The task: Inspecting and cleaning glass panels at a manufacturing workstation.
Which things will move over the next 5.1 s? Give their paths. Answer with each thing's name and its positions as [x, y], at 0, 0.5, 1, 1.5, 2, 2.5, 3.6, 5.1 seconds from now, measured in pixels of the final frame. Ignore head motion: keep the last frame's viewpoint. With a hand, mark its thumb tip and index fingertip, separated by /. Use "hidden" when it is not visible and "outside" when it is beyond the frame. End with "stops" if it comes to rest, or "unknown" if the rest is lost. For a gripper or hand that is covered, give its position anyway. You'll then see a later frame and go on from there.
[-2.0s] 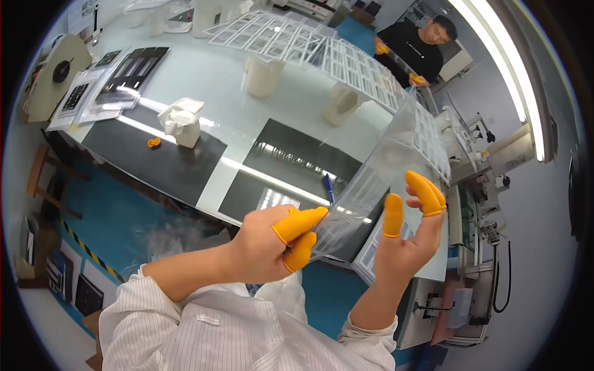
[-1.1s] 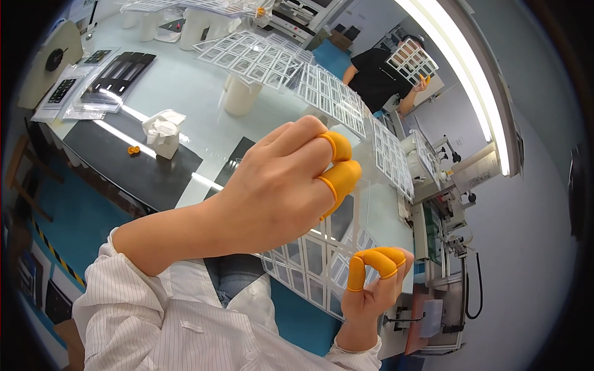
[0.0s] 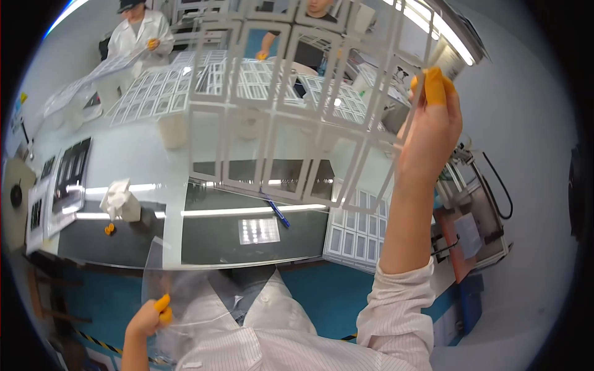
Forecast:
clear glass panel with printed white frames: [297, 97] [367, 6] outside outside outside [371, 13] [345, 47] [309, 176]
left hand: [168, 304]/[167, 317] [160, 312]/[162, 317] [170, 330]/[172, 328] [178, 340]/[180, 334] [182, 291]/[173, 294] [169, 223]/[168, 223] [190, 245]/[185, 236] [209, 252]/[214, 251]

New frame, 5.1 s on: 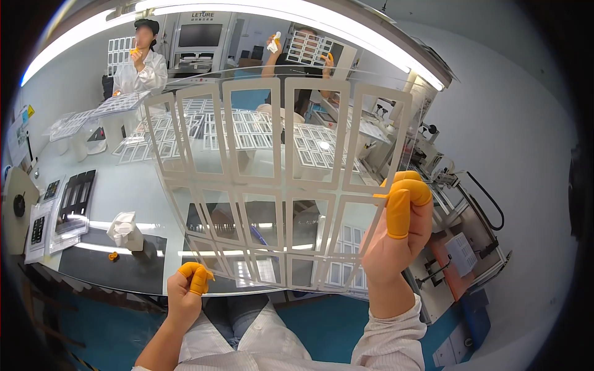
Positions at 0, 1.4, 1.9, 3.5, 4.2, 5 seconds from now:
clear glass panel with printed white frames: [269, 199] [245, 171] [226, 204] [280, 232] [275, 236] [262, 241]
left hand: [203, 273]/[207, 274] [251, 270]/[235, 272] [234, 285]/[236, 280] [253, 315]/[255, 316] [252, 315]/[253, 317] [235, 308]/[235, 312]
right hand: [402, 203]/[403, 188] [331, 171]/[335, 164] [322, 209]/[320, 196] [353, 259]/[352, 250] [347, 256]/[346, 250] [329, 256]/[329, 252]

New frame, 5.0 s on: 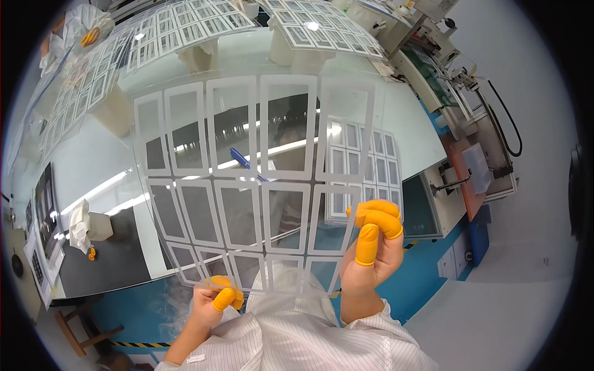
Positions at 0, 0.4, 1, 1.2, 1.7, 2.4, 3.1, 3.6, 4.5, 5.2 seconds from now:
clear glass panel with printed white frames: [243, 195] [240, 189] [221, 185] [212, 184] [209, 188] [203, 186] [204, 187] [209, 197] [222, 179] [225, 176]
left hand: [231, 294]/[233, 293] [226, 299]/[229, 296] [204, 307]/[212, 292] [195, 308]/[203, 292] [195, 310]/[202, 294] [183, 309]/[194, 291] [182, 308]/[196, 292] [198, 311]/[206, 296] [224, 316]/[229, 303] [231, 320]/[235, 308]
right hand: [365, 228]/[364, 217] [364, 215]/[362, 202] [347, 184]/[344, 172] [341, 179]/[331, 163] [340, 177]/[328, 161] [325, 180]/[322, 165] [326, 180]/[319, 167] [336, 178]/[324, 165] [353, 183]/[344, 164] [362, 184]/[352, 167]

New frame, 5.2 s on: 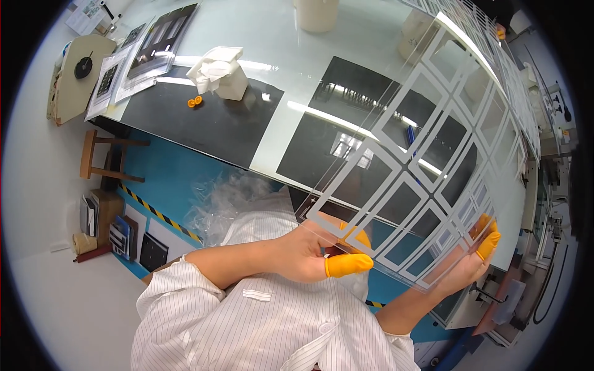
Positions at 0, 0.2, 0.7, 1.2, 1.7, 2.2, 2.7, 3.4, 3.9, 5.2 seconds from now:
clear glass panel with printed white frames: [436, 153] [437, 159] [454, 163] [459, 162] [458, 172] [449, 180] [502, 182] [396, 80] [402, 105] [488, 6]
left hand: [360, 274]/[364, 264] [356, 274]/[361, 264] [355, 269]/[357, 261] [359, 268]/[360, 262] [353, 263]/[353, 261] [341, 251]/[341, 251] [368, 254]/[359, 239] [338, 212]/[345, 206] [290, 230]/[312, 215] [298, 195]/[333, 167]
right hand: [493, 240]/[492, 223] [496, 245]/[494, 225] [492, 259]/[495, 238] [491, 271]/[498, 250] [487, 285]/[494, 264] [489, 277]/[494, 262] [507, 261]/[515, 258] [486, 233]/[495, 218] [468, 249]/[473, 222] [536, 255]/[551, 219]

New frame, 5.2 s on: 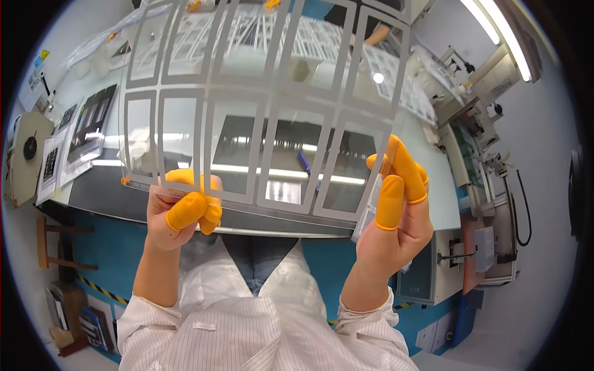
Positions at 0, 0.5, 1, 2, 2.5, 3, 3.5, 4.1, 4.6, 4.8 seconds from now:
clear glass panel with printed white frames: [255, 56] outside hidden hidden hidden hidden outside [370, 49] [334, 77] [308, 95]
left hand: [191, 211]/[207, 190] [176, 144]/[201, 119] [159, 115]/[204, 87] [174, 93]/[213, 96] [203, 138]/[245, 104] [241, 189]/[277, 138] [305, 209]/[333, 172] [287, 215]/[306, 207] [277, 182]/[261, 180] [269, 184]/[259, 192]
right hand: [396, 183]/[397, 150] [496, 175]/[521, 139] [532, 177]/[554, 147] unknown

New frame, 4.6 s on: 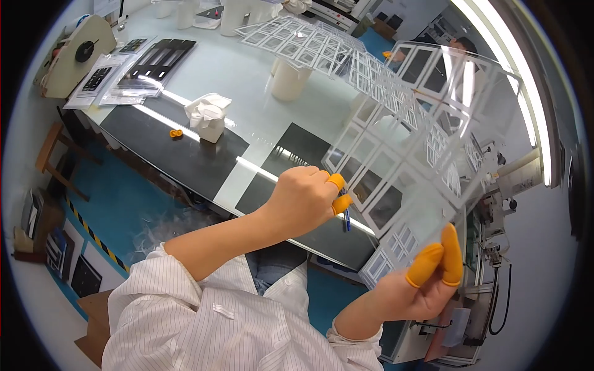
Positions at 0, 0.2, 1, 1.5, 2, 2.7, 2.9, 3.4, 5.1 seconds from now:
clear glass panel with printed white frames: [418, 139] [389, 143] [333, 128] [349, 111] [379, 144] [342, 149] [331, 146] [341, 160] [327, 127]
blue marker pen: [345, 211] [345, 211] [345, 211] [345, 211] [345, 211] [345, 211] [345, 211] [345, 211] [334, 226]
left hand: [342, 200]/[331, 193] [330, 199]/[320, 202] [299, 228]/[305, 226] [314, 222]/[323, 214] [319, 221]/[322, 233] [309, 242]/[306, 238] [306, 237]/[298, 237] [296, 247]/[300, 248] [305, 224]/[309, 217]
right hand: [443, 256]/[457, 240] [392, 236]/[411, 214] [366, 233]/[380, 220] [380, 234]/[405, 221] [399, 247]/[415, 228] [333, 233]/[354, 222] [326, 238]/[361, 221] [360, 219]/[370, 218] [327, 252]/[343, 236]

